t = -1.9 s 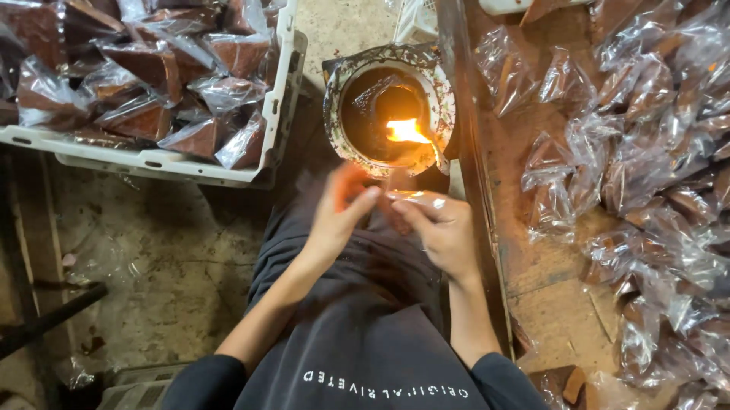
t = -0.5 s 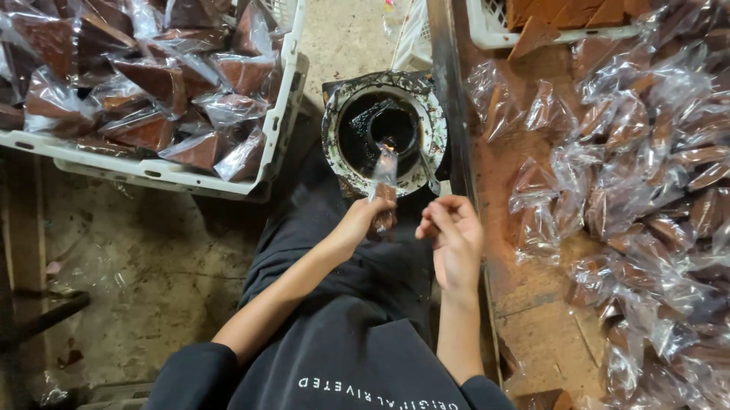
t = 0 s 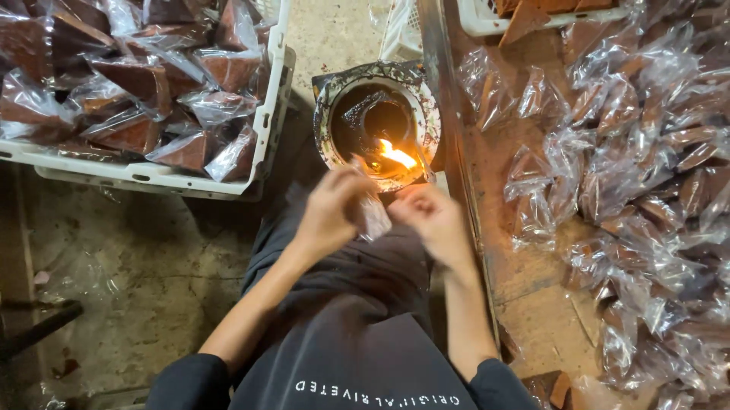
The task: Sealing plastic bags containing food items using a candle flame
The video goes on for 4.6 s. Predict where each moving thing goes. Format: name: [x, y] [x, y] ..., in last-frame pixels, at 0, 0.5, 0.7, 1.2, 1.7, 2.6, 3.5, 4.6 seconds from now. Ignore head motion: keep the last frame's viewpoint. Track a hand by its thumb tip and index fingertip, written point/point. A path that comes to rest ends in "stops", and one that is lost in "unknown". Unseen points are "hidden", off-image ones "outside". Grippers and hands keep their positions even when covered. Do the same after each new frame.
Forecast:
bagged brown triangular food piece: [527, 173] [514, 178] [466, 191] [403, 204] [374, 205] [355, 188] [189, 95] [189, 95]
bagged brown triangular food piece: [486, 88] [486, 88] [486, 88] [486, 88] [486, 88] [486, 88] [412, 200] [420, 205]
left hand: [358, 219]/[376, 188] [342, 176]/[334, 160] [400, 211]/[396, 181] [381, 198]/[378, 195] [355, 173]/[346, 174] [347, 168]/[354, 164] [415, 208]/[404, 182] [420, 232]/[400, 211]
right hand: [389, 209]/[399, 209] [499, 168]/[516, 163] [440, 208]/[476, 189] [472, 189]/[462, 180] [399, 226]/[402, 250] [380, 190]/[388, 193] [443, 198]/[451, 203] [447, 199]/[456, 185]

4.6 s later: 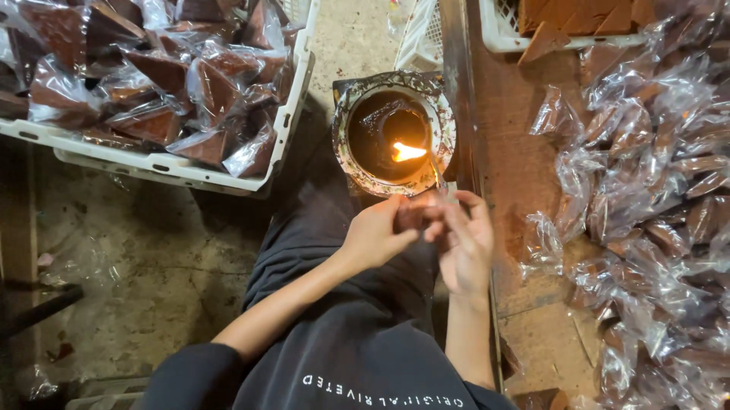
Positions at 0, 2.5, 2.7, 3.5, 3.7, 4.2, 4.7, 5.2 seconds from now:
bagged brown triangular food piece: hidden hidden hidden hidden hidden hidden [421, 263] [356, 302]
left hand: [421, 238]/[403, 217] [199, 347]/[189, 342] [207, 325]/[198, 325] [210, 310]/[205, 309] [212, 316]/[207, 315] [197, 292]/[188, 291] [181, 263]/[175, 249] [281, 321]/[283, 267]

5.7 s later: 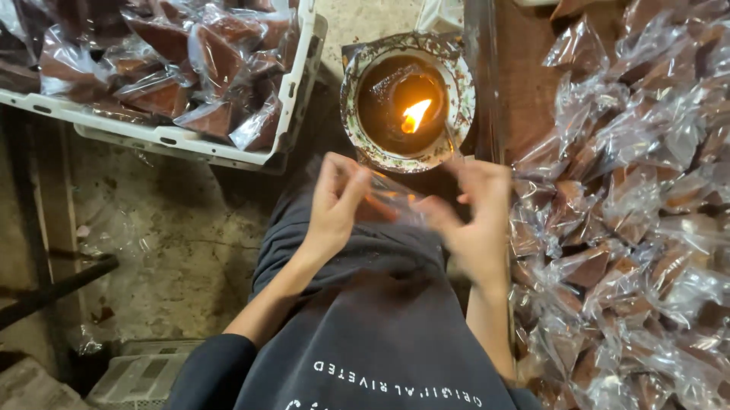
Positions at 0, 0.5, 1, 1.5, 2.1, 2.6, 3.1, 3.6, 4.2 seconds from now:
bagged brown triangular food piece: [386, 199] [384, 175] [374, 171] [199, 66] [199, 66] [199, 66] [199, 66] hidden hidden
bagged brown triangular food piece: [541, 154] [541, 154] [541, 154] [527, 145] [394, 187] [349, 179] [366, 172] [188, 96] [188, 96]
bagged brown triangular food piece: hidden hidden hidden hidden hidden [520, 220] [520, 220] [526, 202] [407, 192]
left hand: [366, 172]/[359, 181] [349, 144]/[344, 159] [359, 142]/[360, 149] [319, 133]/[329, 124] [386, 175]/[381, 173] [333, 140]/[326, 148] [364, 162]/[356, 163] [280, 112]/[317, 111] [444, 217]/[413, 163]
right hand: [430, 190]/[449, 169] [401, 174]/[399, 176] [388, 176]/[399, 182] [523, 159]/[553, 152] [451, 181]/[475, 162] [388, 196]/[395, 186] [392, 166]/[398, 181] [510, 195]/[517, 177] [449, 191]/[473, 174]

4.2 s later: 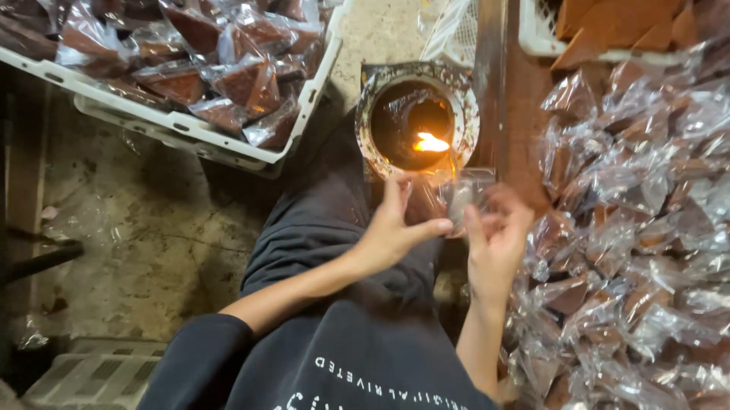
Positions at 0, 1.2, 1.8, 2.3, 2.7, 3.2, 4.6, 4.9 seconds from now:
bagged brown triangular food piece: [439, 203] [405, 193] [258, 60] [152, 0] stops
bagged brown triangular food piece: hidden hidden hidden [580, 286] [484, 253] [437, 214] [371, 148] [257, 14]
bagged brown triangular food piece: hidden hidden hidden [580, 211] [580, 211] [580, 211] [580, 211] [549, 208]
left hand: [460, 232]/[434, 180] [381, 180]/[383, 188] [256, 93]/[295, 79] [401, 165]/[406, 147] [475, 245]/[485, 220] [431, 196]/[427, 179] [348, 132]/[363, 135] [333, 130]/[350, 125]
right hand: [465, 210]/[488, 197] [417, 169]/[413, 180] [550, 244]/[582, 251] [557, 286]/[604, 272] [493, 255]/[535, 219] [486, 214]/[521, 194] [463, 189]/[471, 189] [511, 211]/[527, 201]

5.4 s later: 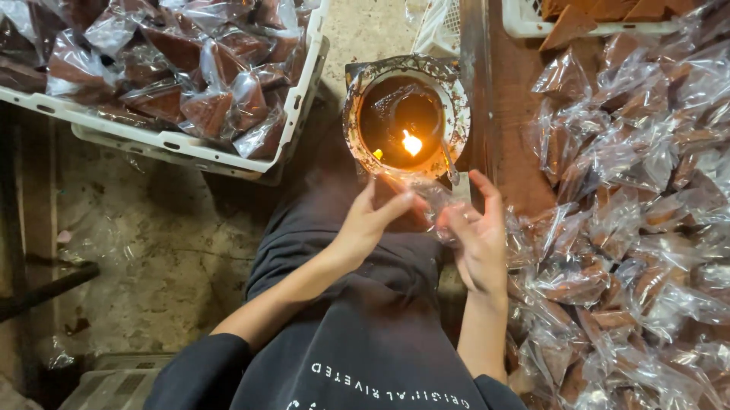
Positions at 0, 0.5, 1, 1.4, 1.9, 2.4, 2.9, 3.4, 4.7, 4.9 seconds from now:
bagged brown triangular food piece: [420, 203] [396, 213] [405, 187] [424, 202] [332, 156] hidden hidden hidden hidden hidden
bagged brown triangular food piece: hidden hidden hidden hidden hidden [617, 222] [585, 207] [569, 192] [365, 191] [378, 204]
left hand: [421, 199]/[413, 187] [380, 169]/[369, 174] [411, 219]/[403, 204] [424, 235]/[419, 227] [348, 154]/[341, 122] [330, 135]/[290, 103] [380, 188]/[366, 155] [400, 209]/[395, 186] [343, 159]/[338, 169] [357, 181]/[358, 186]
right hand: [450, 209]/[483, 171] [417, 219]/[410, 232] [481, 198]/[478, 211] [417, 199]/[426, 194] [510, 214]/[509, 212] [602, 237]/[610, 243] [591, 215]/[611, 216] [547, 201]/[603, 194] [381, 218]/[386, 202] [395, 183]/[389, 188]

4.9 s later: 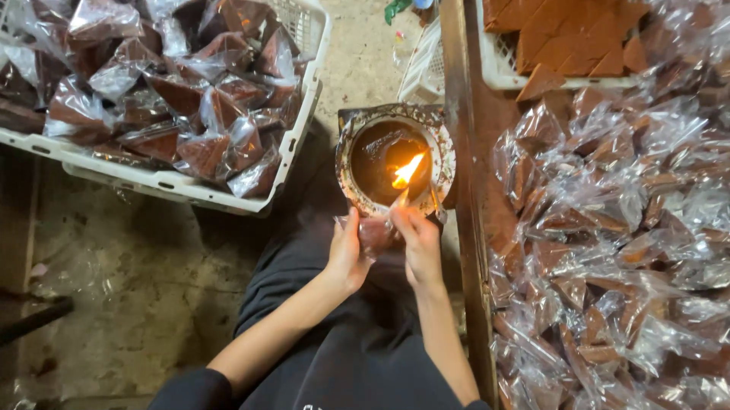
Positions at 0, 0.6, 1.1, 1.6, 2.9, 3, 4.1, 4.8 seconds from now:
bagged brown triangular food piece: [376, 230] [304, 148] [230, 83] stops
bagged brown triangular food piece: hidden hidden [534, 251] [580, 243] [395, 280] [400, 297] [358, 215] [376, 210]
left hand: [356, 206]/[356, 211] [295, 144]/[317, 149] [357, 193]/[361, 182] [392, 229]/[386, 208] [394, 249]/[409, 277] [401, 265]/[411, 290] [350, 176]/[340, 187] [365, 198]/[364, 199]
right hand: [393, 210]/[387, 215] [475, 225]/[485, 226] [505, 242]/[517, 245] [602, 238]/[601, 234] [423, 281]/[411, 286] [426, 286]/[416, 295] [389, 260]/[389, 272] [385, 212]/[391, 226]

